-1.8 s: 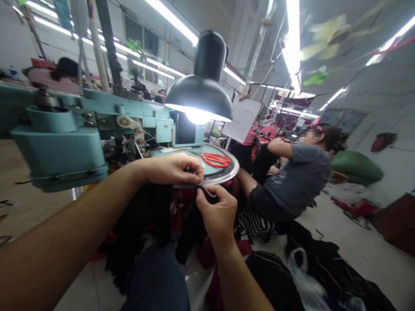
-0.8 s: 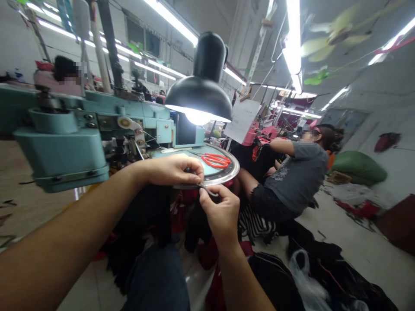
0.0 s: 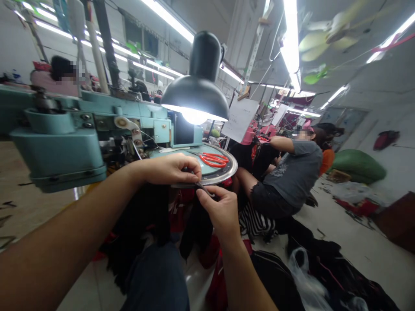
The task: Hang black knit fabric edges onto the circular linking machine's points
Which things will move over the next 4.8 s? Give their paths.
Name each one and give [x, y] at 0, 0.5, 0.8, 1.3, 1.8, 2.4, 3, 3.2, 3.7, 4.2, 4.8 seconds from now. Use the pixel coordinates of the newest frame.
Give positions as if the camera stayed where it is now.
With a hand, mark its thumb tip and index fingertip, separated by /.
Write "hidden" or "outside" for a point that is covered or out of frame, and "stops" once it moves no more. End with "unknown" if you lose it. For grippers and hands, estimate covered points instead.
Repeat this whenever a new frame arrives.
black knit fabric piece: [195, 221] [194, 220] [193, 221] [197, 217] [198, 216] [199, 212] [212, 208] [208, 214] [200, 207] [196, 208] [204, 209]
left hand: [203, 180]/[196, 184] [204, 180]/[195, 184] [203, 180]/[195, 184] [202, 180]/[195, 183] [203, 180]/[195, 182] [201, 178]/[195, 181] [202, 180]/[197, 181] [201, 181]/[196, 182] [199, 182]/[196, 181] [196, 181]/[191, 182] [192, 182]/[191, 183]
right hand: [198, 190]/[195, 191] [195, 190]/[192, 191] [197, 188]/[194, 190] [208, 187]/[205, 192] [209, 189]/[208, 189] [217, 184]/[215, 186] [227, 197]/[224, 190] [225, 196]/[223, 199] [215, 189]/[209, 190] [211, 188]/[208, 187] [225, 195]/[224, 192]

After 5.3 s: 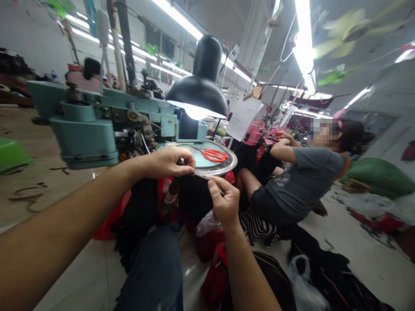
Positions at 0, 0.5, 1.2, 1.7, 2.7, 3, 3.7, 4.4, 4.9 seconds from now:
black knit fabric piece: [195, 199] [193, 198] [189, 196] [186, 194] [180, 203] [181, 202] [182, 199] [187, 201] [186, 200]
left hand: [193, 171]/[191, 171] [194, 172]/[191, 172] [195, 172]/[191, 173] [197, 156]/[191, 159] [197, 172]/[191, 174] [198, 172]/[190, 173] [199, 171]/[192, 172] stops
right hand: [210, 181]/[204, 178] [213, 178]/[210, 177] [209, 180]/[208, 178] [208, 183]/[204, 181] [191, 178]/[190, 173] [194, 179]/[192, 179] [203, 180]/[201, 178] [210, 181]/[206, 184] [212, 178]/[211, 176]

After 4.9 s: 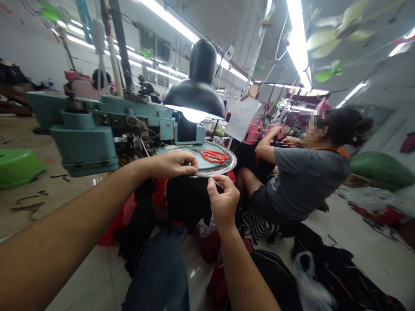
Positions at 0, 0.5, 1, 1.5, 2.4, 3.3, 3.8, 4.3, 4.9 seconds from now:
black knit fabric piece: [188, 202] [186, 203] [188, 201] [193, 198] [188, 202] [189, 199] [179, 198] [177, 200] [173, 203]
thin pale yarn strand: hidden hidden hidden hidden hidden hidden [175, 153] [122, 137] [182, 141]
left hand: [198, 172]/[193, 173] [198, 173]/[193, 174] [197, 172]/[194, 173] [197, 175]/[195, 174] [195, 175]/[190, 176] [213, 168]/[209, 169] [170, 119]/[168, 121] [101, 104]/[105, 125] [181, 137]/[182, 149]
right hand: [213, 180]/[211, 178] [207, 184]/[203, 187] [211, 181]/[208, 178] [218, 181]/[218, 181] [212, 183]/[210, 179] [213, 179]/[212, 178] [208, 180]/[208, 179] [202, 176]/[204, 170] [190, 119]/[188, 130]

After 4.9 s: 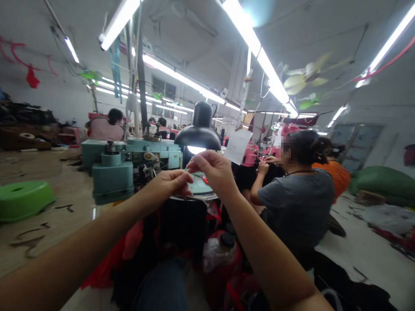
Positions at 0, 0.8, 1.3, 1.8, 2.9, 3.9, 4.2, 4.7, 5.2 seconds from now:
thin pale yarn strand: [190, 172] [162, 163] hidden hidden hidden hidden hidden hidden hidden
left hand: [190, 170]/[189, 177] [151, 124]/[150, 142] unknown
right hand: [196, 156]/[195, 163] [200, 199]/[202, 183] [212, 180]/[213, 179] [205, 215]/[205, 211] [203, 205]/[200, 204] [203, 211]/[195, 210] [205, 206]/[202, 204] [204, 202]/[199, 211] [209, 201]/[209, 207]

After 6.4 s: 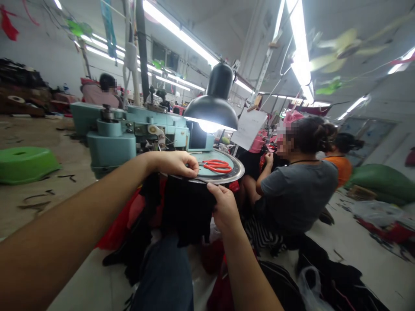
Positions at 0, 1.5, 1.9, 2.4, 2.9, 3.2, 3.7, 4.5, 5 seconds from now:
left hand: [195, 178]/[191, 178] [198, 180]/[197, 180] [201, 181]/[196, 181] [202, 181]/[198, 180] [204, 180]/[200, 180] [205, 180]/[202, 180] [208, 181]/[204, 180] [212, 181]/[207, 181] [212, 182]/[213, 184]
right hand: [207, 184]/[203, 184] [216, 185]/[215, 187] [214, 188]/[211, 186] [217, 185]/[216, 186] [219, 185]/[217, 187] [217, 185]/[214, 188] stops

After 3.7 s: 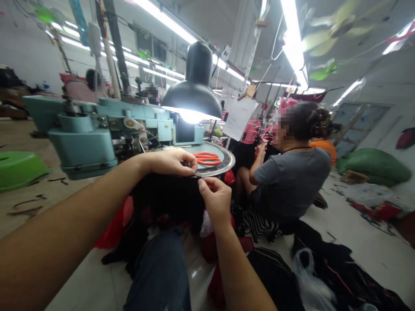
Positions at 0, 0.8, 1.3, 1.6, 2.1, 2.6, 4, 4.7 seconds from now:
black knit fabric piece: [175, 201] [175, 202] [178, 207] [176, 202] [177, 204] [172, 202] [165, 204] [157, 210]
left hand: [193, 175]/[189, 175] [196, 175]/[192, 175] [197, 176]/[199, 178] [202, 173]/[198, 176] [203, 172]/[198, 175] [202, 175]/[195, 177] [189, 152]/[191, 152] [183, 174]/[183, 171]
right hand: [201, 179]/[198, 181] [199, 179]/[198, 181] [201, 178]/[199, 180] [199, 179]/[197, 179] [200, 179]/[197, 180] [200, 177]/[195, 180] [265, 264]/[263, 255] [257, 257]/[250, 248]

